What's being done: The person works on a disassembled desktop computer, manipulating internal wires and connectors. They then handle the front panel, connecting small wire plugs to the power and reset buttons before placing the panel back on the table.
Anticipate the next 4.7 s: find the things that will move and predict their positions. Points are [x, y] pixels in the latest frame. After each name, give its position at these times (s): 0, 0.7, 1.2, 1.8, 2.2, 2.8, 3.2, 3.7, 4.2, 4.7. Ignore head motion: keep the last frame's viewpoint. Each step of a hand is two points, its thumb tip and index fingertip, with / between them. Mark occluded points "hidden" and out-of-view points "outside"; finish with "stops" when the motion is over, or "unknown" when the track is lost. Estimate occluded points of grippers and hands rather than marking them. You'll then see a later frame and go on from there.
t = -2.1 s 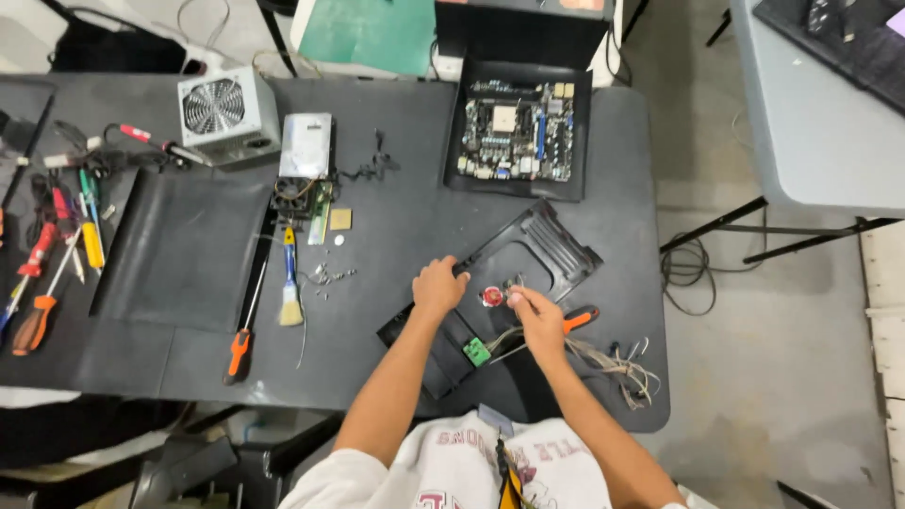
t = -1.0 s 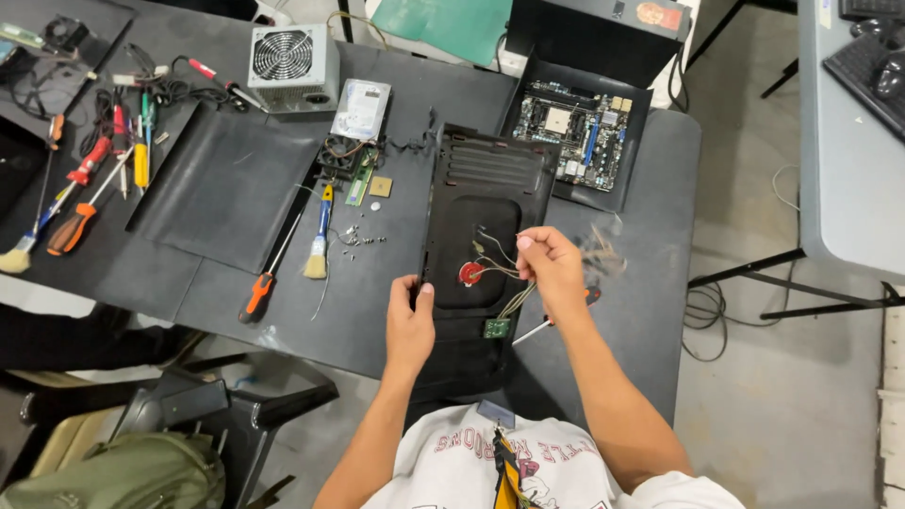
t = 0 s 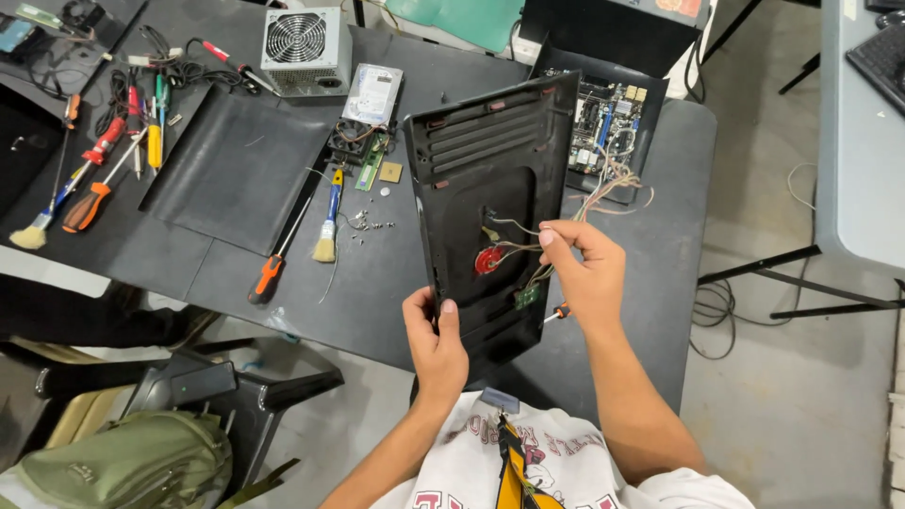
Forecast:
black and red computer front panel with wires: [491, 247] [490, 244] [516, 247] [523, 252] [522, 253] [525, 253] [511, 245] [528, 254] stops
left hand: [442, 304]/[438, 294] [455, 313]/[444, 302] [473, 331]/[457, 313] [478, 337]/[461, 316] [480, 337]/[460, 315] [482, 336]/[458, 316] [471, 334]/[447, 314] [480, 342]/[459, 323] stops
right hand: [544, 234]/[542, 228] [535, 231]/[531, 225] [537, 231]/[539, 238] [538, 232]/[543, 240] [537, 233]/[542, 236] [532, 233]/[539, 235] [535, 245]/[541, 250] [548, 241]/[557, 246] stops

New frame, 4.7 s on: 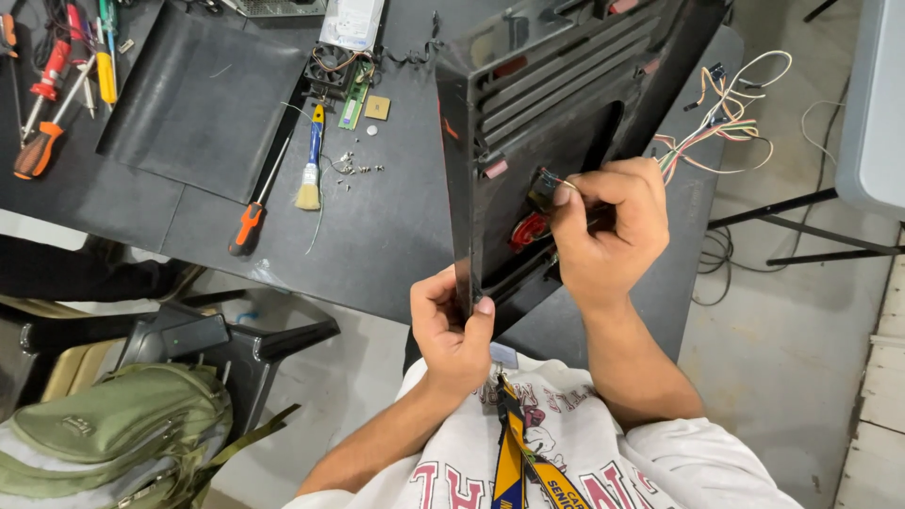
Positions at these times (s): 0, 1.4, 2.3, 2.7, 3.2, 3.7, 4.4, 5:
black and red computer front panel with wires: [537, 198] [535, 196] [541, 200] [542, 200] [547, 197] [566, 179] [558, 187] [614, 206]
right hand: [563, 181]/[570, 185] [565, 181]/[562, 178] [571, 177]/[569, 183] [573, 182]/[573, 190] [573, 184]/[575, 192] [578, 188]/[585, 204] [566, 193]/[570, 195] [594, 207]/[610, 227]

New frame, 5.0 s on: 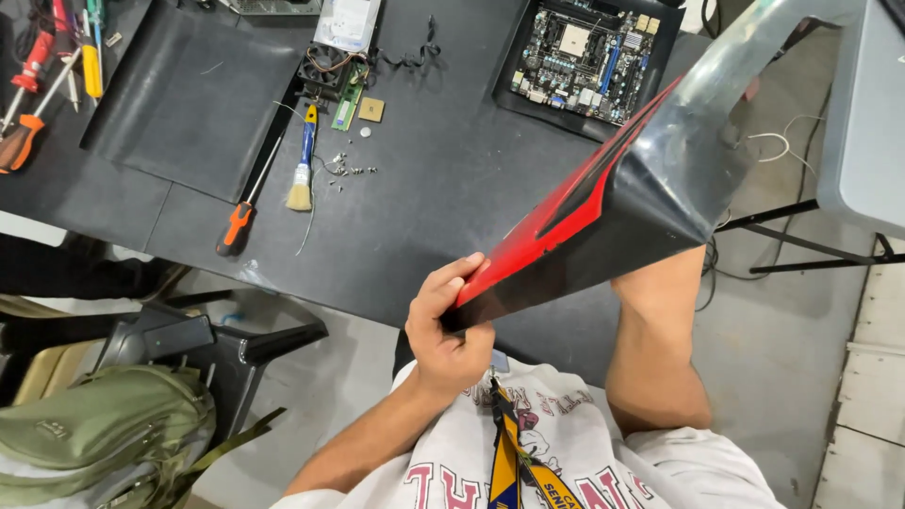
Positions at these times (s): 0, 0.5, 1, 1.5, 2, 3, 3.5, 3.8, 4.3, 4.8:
black and red computer front panel with wires: [608, 212] [598, 191] [607, 206] [607, 207] [599, 216] [574, 238] [541, 217] [480, 197] [481, 186] [506, 198]
left hand: [475, 302]/[463, 285] [471, 298]/[462, 283] [473, 286]/[462, 280] [481, 288]/[470, 286] [480, 293]/[471, 288] [468, 293]/[452, 285] [466, 288]/[455, 274] [435, 242]/[425, 241] [422, 193]/[416, 198] [451, 186]/[434, 185]
right hand: [588, 213]/[604, 233] [582, 206]/[589, 206] [571, 207]/[575, 197] [567, 216]/[570, 217] [563, 221]/[568, 230] [581, 242]/[594, 258] [576, 222]/[570, 231] [631, 226]/[626, 220] [601, 243]/[564, 237] [537, 266]/[533, 244]

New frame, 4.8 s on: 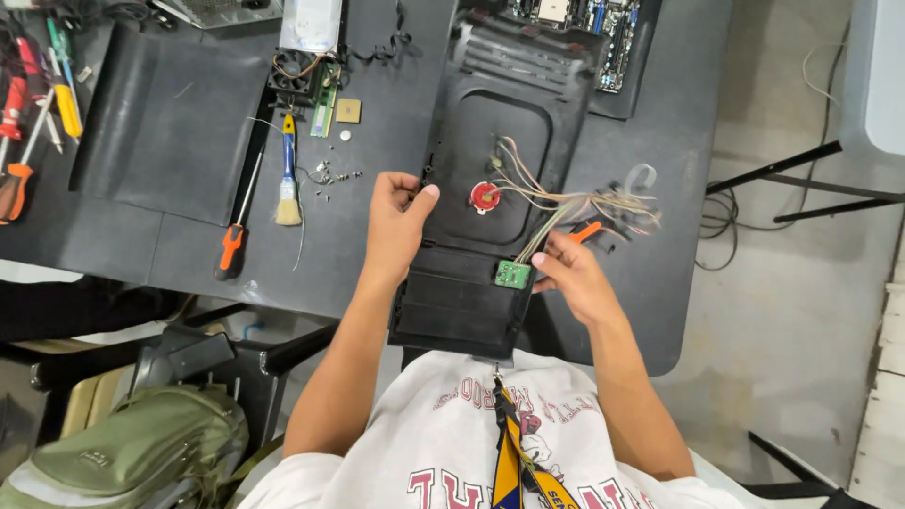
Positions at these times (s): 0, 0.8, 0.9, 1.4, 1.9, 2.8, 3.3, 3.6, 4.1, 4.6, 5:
black and red computer front panel with wires: [491, 191] [514, 189] [513, 195] [522, 204] [516, 176] [561, 213] [554, 224] [546, 224] [544, 201] stops
left hand: [430, 187]/[414, 188] [432, 225]/[411, 213] [426, 226]/[409, 216] [423, 239]/[412, 235] [446, 251]/[424, 222] [488, 291]/[471, 260] [474, 296]/[457, 269] [471, 292]/[454, 266] [468, 283]/[451, 239] [468, 272]/[444, 233] [469, 272]/[450, 233]
right hand: [532, 256]/[526, 232] [576, 277]/[574, 250] [585, 289]/[584, 260] [603, 323]/[605, 267] [618, 228]/[613, 207] [603, 212]/[589, 227] [585, 233]/[585, 224] [572, 217]/[575, 217] [587, 159]/[592, 168] [583, 140]/[569, 144] [583, 154]/[583, 160]

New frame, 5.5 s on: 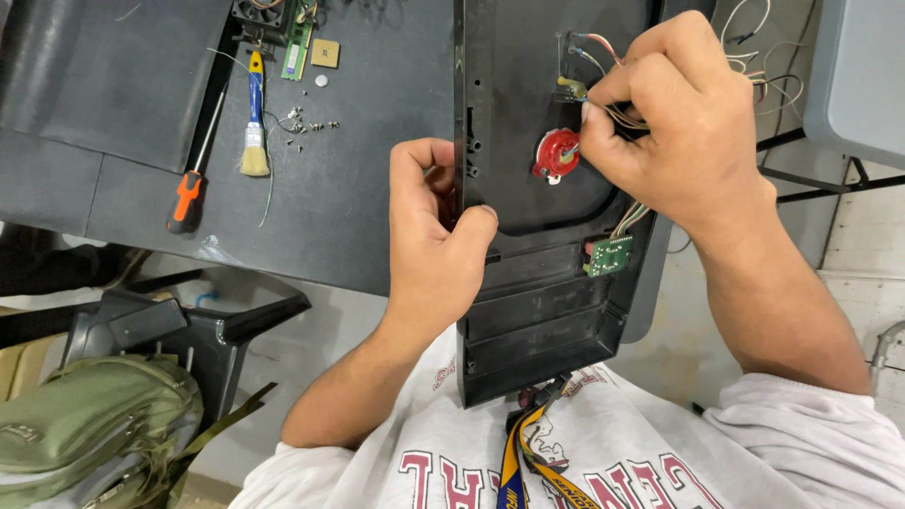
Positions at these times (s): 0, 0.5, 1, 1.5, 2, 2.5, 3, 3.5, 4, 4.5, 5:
left hand: [479, 216]/[462, 169] [482, 215]/[464, 167] [487, 213]/[468, 162] [500, 212]/[477, 167] [506, 215]/[481, 171] [498, 205]/[473, 160] [503, 203]/[475, 160] [488, 198]/[461, 157] [484, 191]/[455, 153] [497, 203]/[472, 162] [494, 202]/[471, 162]
right hand: [603, 94]/[607, 97] [608, 94]/[613, 100] [612, 100]/[617, 96] [612, 99]/[625, 101] [612, 104]/[620, 105] [626, 95]/[636, 93] [635, 86]/[645, 88] [617, 75]/[626, 82] [617, 83]/[622, 85] [620, 94]/[621, 95] [606, 92]/[605, 102]

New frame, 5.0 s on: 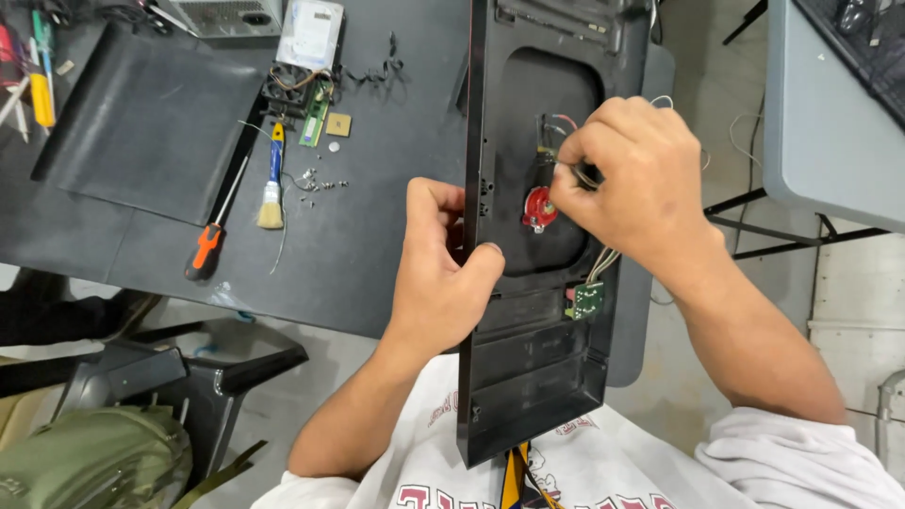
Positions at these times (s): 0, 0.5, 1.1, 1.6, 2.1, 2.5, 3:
black and red computer front panel with wires: [544, 198] [519, 186] [520, 195] [476, 197] [424, 192] [440, 215] [459, 211]
orange and black screwdriver: hidden hidden hidden [537, 265] [519, 273] [523, 321] [516, 343]
left hand: [487, 247]/[467, 215] [459, 220]/[453, 190] [465, 227]/[465, 201] [425, 214]/[419, 184] [379, 186]/[383, 161] [402, 192]/[407, 173] [443, 176]/[449, 163]
right hand: [578, 159]/[578, 167] [534, 158]/[543, 160] [526, 171]/[538, 174] [541, 183]/[545, 168] [536, 280]/[534, 262] [554, 346]/[552, 327] [561, 358]/[548, 342]

